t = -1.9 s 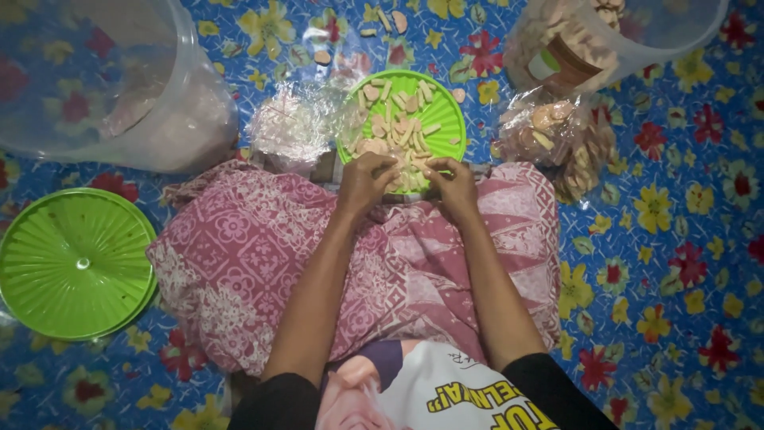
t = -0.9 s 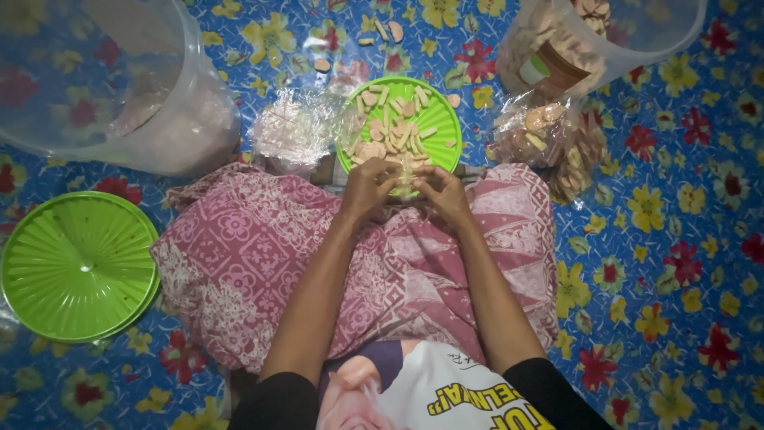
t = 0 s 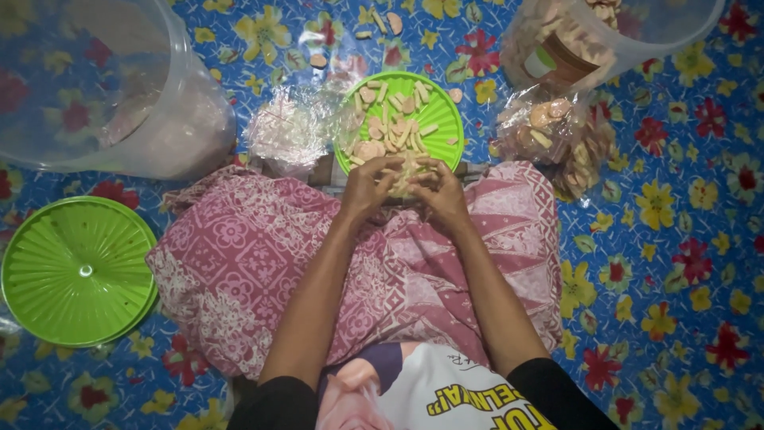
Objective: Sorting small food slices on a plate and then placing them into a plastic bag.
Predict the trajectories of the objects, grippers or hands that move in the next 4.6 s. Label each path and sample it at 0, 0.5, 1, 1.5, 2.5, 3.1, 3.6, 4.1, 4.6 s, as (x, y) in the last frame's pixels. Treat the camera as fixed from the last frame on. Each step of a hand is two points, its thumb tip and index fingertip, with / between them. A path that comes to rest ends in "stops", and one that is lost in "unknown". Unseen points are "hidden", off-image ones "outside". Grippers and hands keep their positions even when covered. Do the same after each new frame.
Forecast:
small clear plastic bag: (405, 183) (407, 188) (408, 194) (400, 189) (401, 190) (390, 171) (395, 173) (406, 186) (406, 191)
left hand: (394, 178)/(401, 161) (402, 194)/(407, 163) (402, 200)/(408, 176) (396, 189)/(400, 178) (405, 190)/(407, 172) (385, 168)/(379, 152) (389, 176)/(386, 159) (393, 188)/(396, 170) (396, 198)/(403, 167)
right hand: (406, 192)/(417, 160) (412, 197)/(424, 164) (413, 193)/(424, 167) (413, 184)/(409, 177) (421, 183)/(439, 149) (426, 174)/(428, 157) (425, 176)/(425, 165) (420, 178)/(419, 169) (416, 183)/(418, 177)

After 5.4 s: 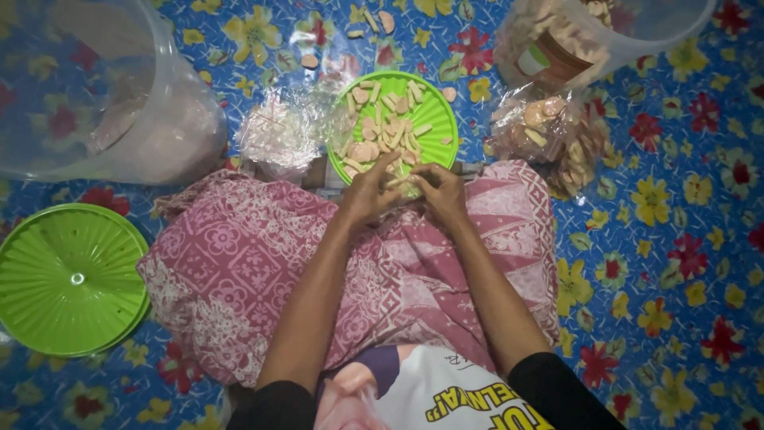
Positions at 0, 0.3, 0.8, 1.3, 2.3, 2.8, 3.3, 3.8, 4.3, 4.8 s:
small clear plastic bag: (401, 191) (401, 194) (389, 196) (402, 180) (396, 174) (395, 182) (389, 193) (391, 185) (392, 191) (393, 184)
left hand: (403, 200)/(405, 152) (403, 192)/(402, 163) (397, 175)/(401, 174) (390, 178)/(393, 157) (387, 175)/(387, 151) (385, 175)/(390, 150) (383, 179)/(385, 173) (381, 169)/(385, 164) (396, 177)/(396, 172) (388, 168)/(392, 174)
right hand: (407, 182)/(408, 174) (405, 183)/(405, 179) (392, 203)/(392, 189) (426, 163)/(425, 160) (416, 168)/(414, 155) (403, 182)/(406, 165) (405, 193)/(403, 164) (399, 183)/(410, 158) (402, 185)/(401, 180) (403, 194)/(407, 192)

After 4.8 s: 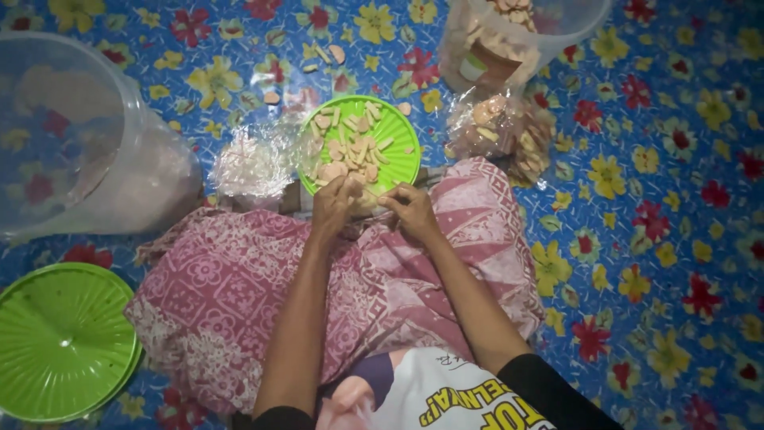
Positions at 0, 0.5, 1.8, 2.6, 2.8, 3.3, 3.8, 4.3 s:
small clear plastic bag: (365, 199) (505, 143) hidden hidden hidden hidden hidden hidden
small clear plastic bag: hidden hidden hidden (298, 141) (302, 142) (338, 157) (361, 190) (354, 184)
left hand: (358, 185)/(363, 190) (355, 174)/(352, 165) (304, 162)/(290, 151) (306, 158)/(299, 148) (291, 145)/(290, 148) (314, 156)/(307, 143) (349, 192)/(347, 181) (328, 178)/(326, 175)
right hand: (377, 207)/(380, 204) (524, 161)/(523, 165) (387, 194)/(383, 184) (383, 197)/(378, 190) (383, 197)/(379, 189) (384, 177)/(379, 175) (379, 194)/(380, 194) (384, 188)/(378, 185)

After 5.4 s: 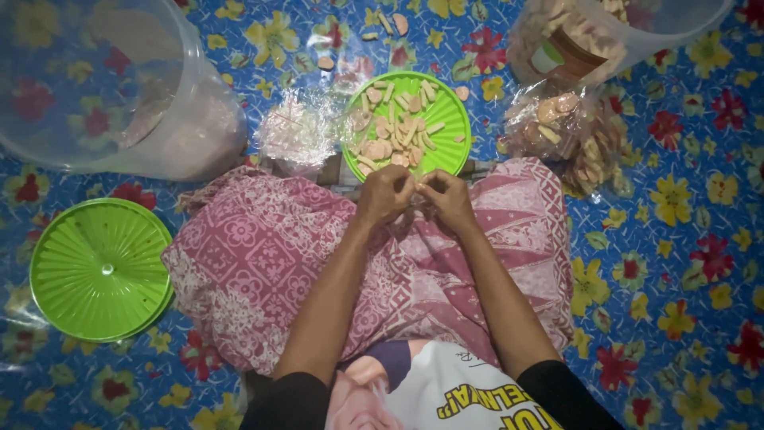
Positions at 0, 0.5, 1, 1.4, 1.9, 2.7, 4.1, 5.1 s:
small clear plastic bag: (414, 193) (413, 196) (414, 197) (410, 195) (385, 163) (408, 188) (393, 168) (404, 186)
left hand: (413, 185)/(412, 183) (402, 180)/(404, 179) (406, 176)/(413, 174) (418, 191)/(420, 176) (375, 154)/(366, 143) (403, 179)/(406, 174) (389, 167)/(385, 158) (404, 186)/(398, 167)
right hand: (412, 191)/(417, 186) (420, 196)/(421, 191) (428, 197)/(421, 191) (423, 198)/(415, 183) (400, 192)/(400, 180) (410, 182)/(415, 175) (413, 169)/(413, 163) (415, 181)/(412, 173)

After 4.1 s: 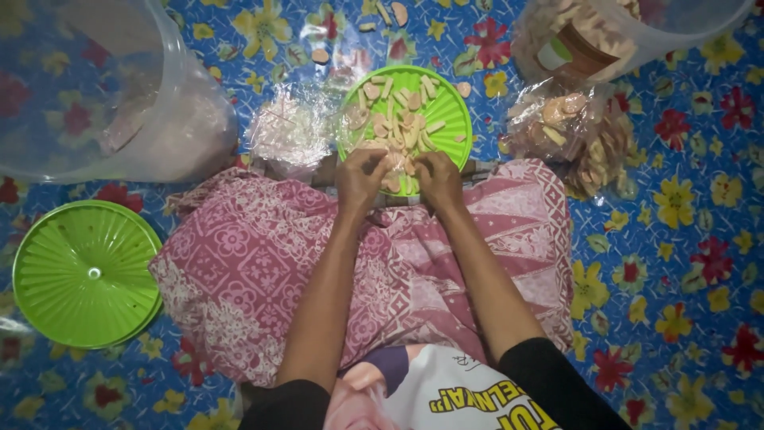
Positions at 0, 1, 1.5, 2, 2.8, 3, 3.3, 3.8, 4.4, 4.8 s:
small clear plastic bag: (395, 167) (406, 187) (408, 186) (394, 170) (409, 189) (408, 189) (408, 189) (387, 171) (401, 180) (406, 185)
left hand: (391, 165)/(387, 156) (406, 186)/(401, 167) (407, 179)/(403, 162) (386, 163)/(387, 153) (411, 188)/(411, 171) (409, 190)/(408, 173) (407, 186)/(406, 168) (381, 165)/(379, 152) (397, 172)/(395, 159) (403, 180)/(401, 164)
right hand: (416, 168)/(415, 161) (418, 180)/(415, 172) (412, 180)/(413, 174) (414, 181)/(412, 166) (414, 181)/(417, 171) (410, 182)/(417, 169) (412, 182)/(417, 174) (412, 196)/(413, 179) (415, 174)/(421, 165) (412, 176)/(418, 168)

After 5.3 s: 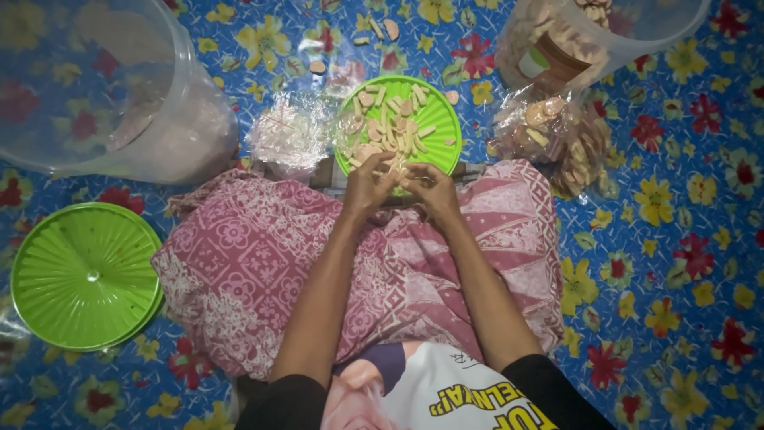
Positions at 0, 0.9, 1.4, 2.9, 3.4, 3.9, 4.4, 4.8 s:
small clear plastic bag: (399, 182) (393, 187) (393, 194) (578, 164) (582, 172) stops
small clear plastic bag: hidden hidden hidden hidden (330, 127) (337, 126) (286, 116) (293, 116)
left hand: (397, 176)/(395, 155) (394, 175)/(394, 172) (401, 180)/(397, 175) (383, 171)/(385, 165) (322, 140)/(324, 135) (341, 135)/(337, 133) (254, 99)/(251, 95) (258, 112)/(261, 101)
right hand: (399, 187)/(408, 166) (399, 180)/(408, 165) (404, 184)/(405, 179) (536, 155)/(542, 145) (419, 177)/(420, 168) (417, 180)/(418, 172) (416, 184)/(416, 175) (368, 163)/(368, 142)

